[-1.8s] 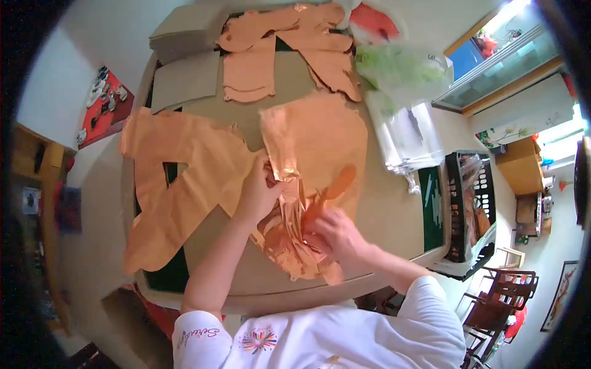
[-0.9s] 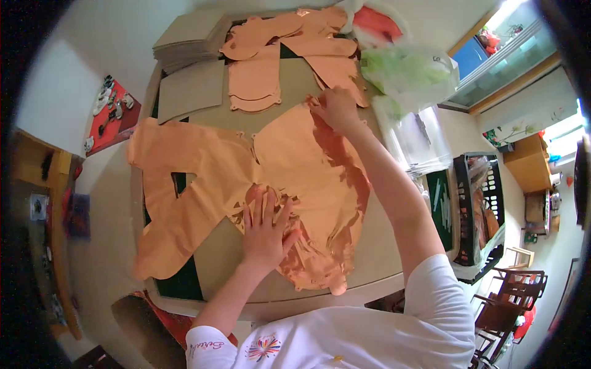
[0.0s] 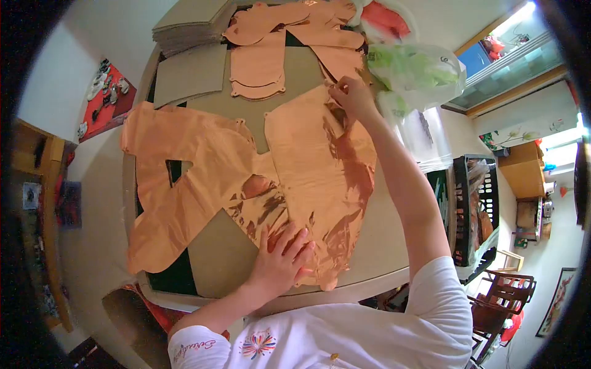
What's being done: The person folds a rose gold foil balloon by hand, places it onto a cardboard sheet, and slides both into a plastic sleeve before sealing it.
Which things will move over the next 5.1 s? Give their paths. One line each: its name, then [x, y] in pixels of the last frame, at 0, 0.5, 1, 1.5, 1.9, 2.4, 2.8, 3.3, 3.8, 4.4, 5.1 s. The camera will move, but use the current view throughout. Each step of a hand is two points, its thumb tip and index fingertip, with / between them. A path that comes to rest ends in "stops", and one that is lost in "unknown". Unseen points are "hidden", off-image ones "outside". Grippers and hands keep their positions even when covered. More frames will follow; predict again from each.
rose gold foil letter balloon: [284, 32] [284, 32] [284, 32] [257, 57] [258, 59] [260, 58] [261, 59] [260, 59] [261, 57] [265, 51] outside
left hand: [306, 272]/[311, 245] [275, 255]/[272, 221] [250, 170]/[247, 150] [252, 77]/[250, 73] [258, 98]/[258, 91] [249, 72]/[245, 73] [249, 72]/[247, 70] [250, 70]/[246, 64] [248, 74]/[243, 65] [246, 81]/[249, 72] [254, 88]/[252, 56]
right hand: [332, 92]/[340, 89] [294, 181]/[286, 157] [293, 154]/[286, 130] [266, 80]/[262, 72] [271, 66]/[271, 65] [272, 66]/[272, 65] [268, 68]/[272, 69] [264, 70]/[269, 68] [272, 58]/[276, 59] [280, 44]/[286, 43] unknown

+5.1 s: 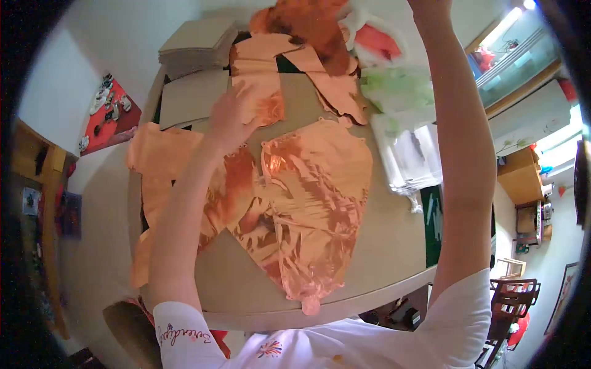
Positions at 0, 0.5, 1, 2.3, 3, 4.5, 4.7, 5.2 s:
rose gold foil letter balloon: [309, 26] [506, 151] outside [326, 236] [313, 231] [319, 247] [313, 236] [315, 234]
left hand: [256, 115]/[254, 85] [328, 195]/[320, 143] [327, 367]/[335, 327] [307, 306]/[325, 295] [304, 280]/[312, 270] [295, 279]/[289, 264] [297, 263]/[288, 247] [303, 267]/[301, 251]

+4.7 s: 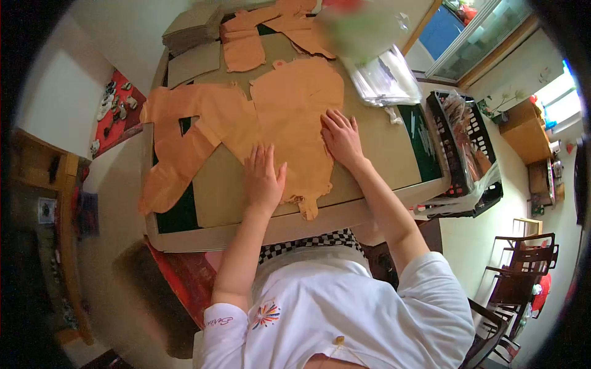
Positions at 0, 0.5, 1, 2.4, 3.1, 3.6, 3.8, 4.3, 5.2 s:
rose gold foil balloon with triangular cutout: [297, 85] [297, 85] [297, 85] [297, 85] [297, 85] [297, 85] [297, 85] [303, 126] [306, 129]
rose gold foil letter balloon: [294, 138] [295, 137] [297, 136] [295, 137] [295, 140] [298, 138] [299, 137] [302, 133] [301, 125]
left hand: [282, 163]/[271, 145] [288, 168]/[284, 152] [287, 167]/[284, 150] [287, 168]/[285, 153] [287, 169]/[284, 153] [303, 139]/[302, 124] [303, 125]/[304, 112] stops
right hand: [325, 128]/[324, 115] [325, 130]/[325, 116] [336, 121]/[342, 114] [313, 129]/[311, 113] [315, 136]/[312, 119] [315, 142]/[310, 126] [316, 142]/[310, 125] [337, 140]/[330, 130] [315, 65]/[320, 55]

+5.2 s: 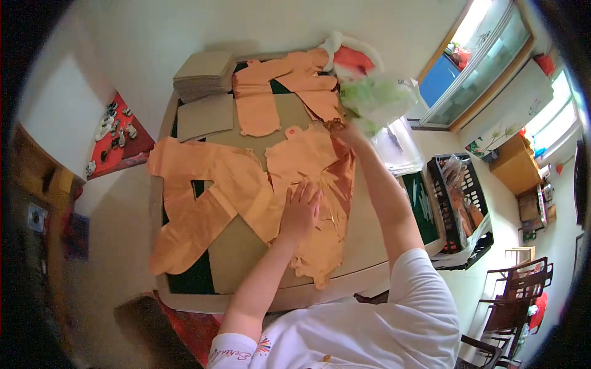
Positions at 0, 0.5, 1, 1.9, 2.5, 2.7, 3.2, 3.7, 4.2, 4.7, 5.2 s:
left hand: [317, 203]/[318, 189] [318, 205]/[318, 190] [317, 206]/[317, 191] [316, 209]/[317, 193] [319, 205]/[317, 192] [318, 205]/[315, 190] [318, 172]/[318, 161] [302, 148]/[301, 134] [310, 187]/[303, 168] stops
right hand: [328, 135]/[333, 123] [327, 142]/[332, 127] [331, 135]/[335, 115] [303, 166]/[314, 139] [323, 176]/[317, 164] [320, 183]/[312, 169] [321, 187]/[312, 173] [320, 184]/[311, 171] [315, 184]/[311, 170] [334, 147]/[332, 140] [327, 186]/[323, 167]

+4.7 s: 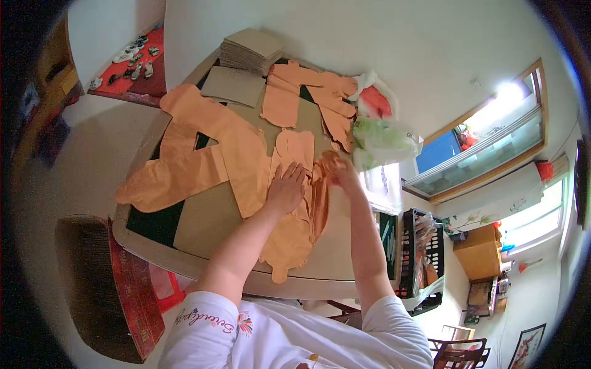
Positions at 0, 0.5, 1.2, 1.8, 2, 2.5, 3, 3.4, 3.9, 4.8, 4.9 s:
left hand: [301, 186]/[302, 169] [301, 187]/[303, 169] [301, 185]/[300, 170] [285, 168]/[286, 158] [308, 184]/[311, 172] [301, 196]/[301, 180] stops
right hand: [334, 163]/[334, 157] [316, 192]/[319, 175] [312, 199]/[307, 182] [310, 199]/[308, 186] [309, 200]/[307, 186] [311, 189]/[310, 176] [311, 162]/[310, 151] [308, 172]/[310, 154] [315, 235]/[305, 224] [319, 216]/[316, 203] [315, 199]/[314, 186]

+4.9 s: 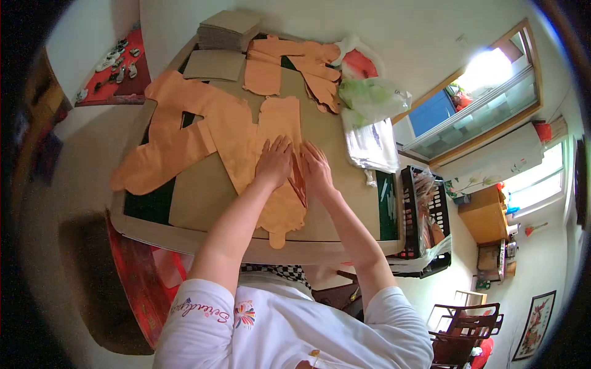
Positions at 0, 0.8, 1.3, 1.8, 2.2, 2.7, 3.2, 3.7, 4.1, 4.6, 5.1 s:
left hand: [290, 159]/[290, 143] [265, 182]/[265, 164] [232, 156]/[225, 142] [254, 159]/[250, 152] [261, 161]/[254, 153] [284, 199]/[288, 185] [285, 222]/[292, 210] [291, 212]/[297, 199] [293, 214]/[298, 200] [289, 163]/[290, 151] [285, 163]/[282, 147]
right hand: [304, 159]/[302, 146] [297, 156]/[295, 142] [296, 157]/[294, 144] [296, 157]/[294, 142] [295, 157]/[292, 143] [296, 157]/[294, 142] [296, 158]/[293, 143] [294, 158]/[293, 144] [291, 155]/[292, 139] [290, 157]/[290, 139] [292, 141]/[291, 126]

